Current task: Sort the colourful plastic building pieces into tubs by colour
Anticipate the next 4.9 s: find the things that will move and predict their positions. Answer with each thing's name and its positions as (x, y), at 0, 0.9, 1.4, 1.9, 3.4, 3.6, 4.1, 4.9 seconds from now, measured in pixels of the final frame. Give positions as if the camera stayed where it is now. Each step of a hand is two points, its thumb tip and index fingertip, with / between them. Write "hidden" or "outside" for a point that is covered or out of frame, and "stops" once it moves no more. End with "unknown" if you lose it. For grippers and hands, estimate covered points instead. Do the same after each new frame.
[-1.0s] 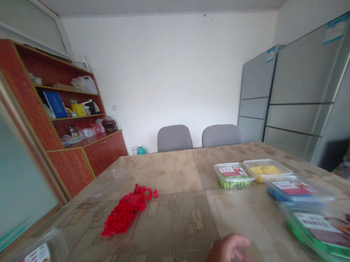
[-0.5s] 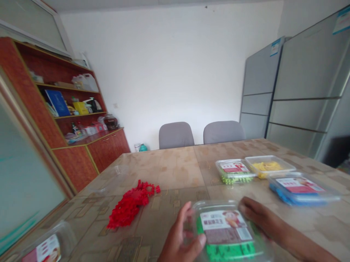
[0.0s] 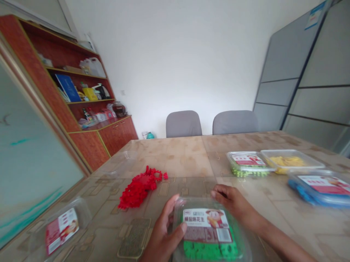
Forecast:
clear plastic tub: (209, 236) (207, 239) (200, 233) (197, 234) (205, 231) (203, 227) (198, 218) (193, 222)
clear lid with dark red label: (207, 226) (213, 245) (201, 240) (195, 244) hidden (150, 254) (52, 232) outside
bunch of green building pieces: (211, 247) (203, 236) hidden hidden hidden hidden (192, 229) (183, 236)
left hand: (183, 221)/(178, 197) (196, 244)/(190, 210) unknown
right hand: (210, 191)/(221, 202) (203, 212)/(207, 226) (192, 219)/(197, 223) (185, 221)/(194, 222) (206, 231)/(198, 226) (198, 218)/(195, 216) (191, 202)/(189, 204) (186, 203)/(184, 204)

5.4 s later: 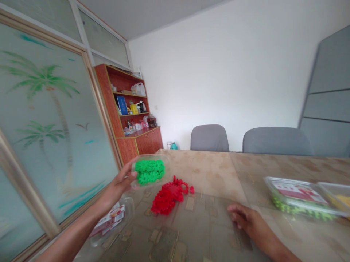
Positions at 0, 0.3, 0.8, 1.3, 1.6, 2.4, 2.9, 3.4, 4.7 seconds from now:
clear plastic tub: (148, 170) (146, 179) (148, 177) (154, 162) (172, 159) (180, 165) (181, 165) (164, 161) (163, 166)
bunch of green building pieces: (149, 171) (149, 184) (155, 192) stops
clear plastic tub: hidden hidden hidden hidden hidden (157, 161) (145, 168) (145, 168) hidden
left hand: (138, 170)/(137, 158) (140, 187)/(143, 172) (141, 194)/(148, 179) (146, 164)/(142, 155) (166, 158)/(165, 156) (158, 168)/(156, 165) (182, 173)/(182, 170) (164, 170)/(164, 168) unknown
right hand: (228, 213)/(228, 218) (230, 214)/(229, 219) (231, 214)/(228, 218) (231, 213)/(227, 219) (231, 214)/(228, 220) (231, 214)/(227, 218) (231, 214)/(227, 219) (231, 214)/(227, 220) (245, 199)/(241, 203)

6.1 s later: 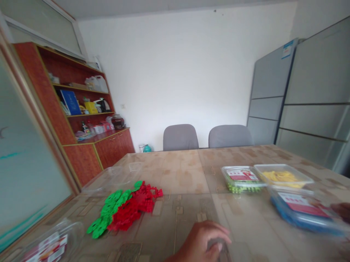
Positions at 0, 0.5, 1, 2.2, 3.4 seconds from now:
clear plastic tub: hidden (203, 244) outside (175, 256) (172, 256)
clear lid with pink-red label: hidden (201, 237) (178, 260) (175, 260) (175, 258)
bunch of blue building pieces: hidden (201, 253) outside (173, 249) (174, 259)
left hand: (219, 250)/(233, 244) (166, 233)/(171, 220) (165, 236)/(171, 234) (170, 252)/(172, 246) outside/(169, 258)

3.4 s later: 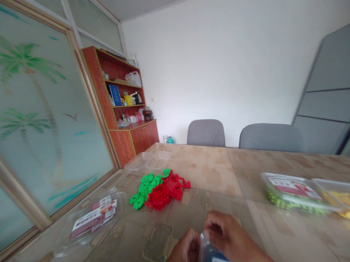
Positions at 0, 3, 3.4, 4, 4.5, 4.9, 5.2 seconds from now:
clear plastic tub: (211, 252) (222, 253) (222, 252) (218, 251) (179, 206) (131, 170) (129, 176)
clear lid with pink-red label: (215, 255) hidden (87, 225) stops
bunch of blue building pieces: (212, 255) (217, 258) (218, 258) (216, 257) (179, 209) (130, 172) (129, 178)
right hand: (205, 233)/(211, 240) (217, 234)/(221, 242) (224, 248)/(231, 253) (217, 243)/(232, 253) (221, 197)/(213, 199) (219, 204)/(212, 207) (219, 207)/(215, 214)

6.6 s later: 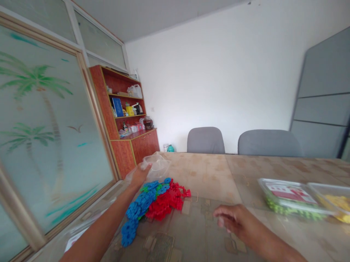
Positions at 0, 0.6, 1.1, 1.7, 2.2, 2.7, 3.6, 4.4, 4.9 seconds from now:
clear plastic tub: (293, 199) (292, 198) (278, 222) (239, 256) outside outside (246, 261) (236, 261) (231, 261)
clear lid with red and white label: (292, 192) (292, 190) (276, 216) (241, 248) outside outside (250, 260) (169, 200) (141, 179)
bunch of lime green building pieces: (292, 209) (289, 207) (295, 234) outside outside outside hidden hidden outside
left hand: (152, 163)/(151, 164) (168, 174)/(170, 166) (213, 216)/(211, 205) (217, 236)/(213, 227) outside/(215, 247) (223, 259)/(220, 246) (218, 247)/(216, 240) unknown
right hand: (218, 218)/(217, 227) (275, 198)/(262, 189) (243, 215)/(228, 192) (235, 215)/(241, 229) (218, 231)/(219, 238) (222, 229)/(220, 237) (216, 214)/(225, 231) unknown

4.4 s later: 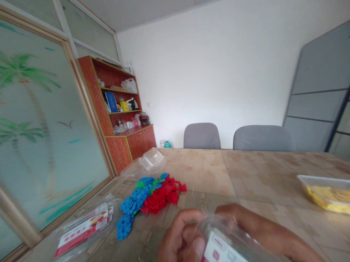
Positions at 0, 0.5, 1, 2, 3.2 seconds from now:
clear plastic tub: (227, 252) (223, 250) (222, 250) (196, 228) (135, 177)
clear lid with red and white label: (160, 194) (133, 175) (82, 229) (79, 233) (79, 233)
bunch of lime green building pieces: hidden (220, 257) (220, 256) (194, 228) (142, 191)

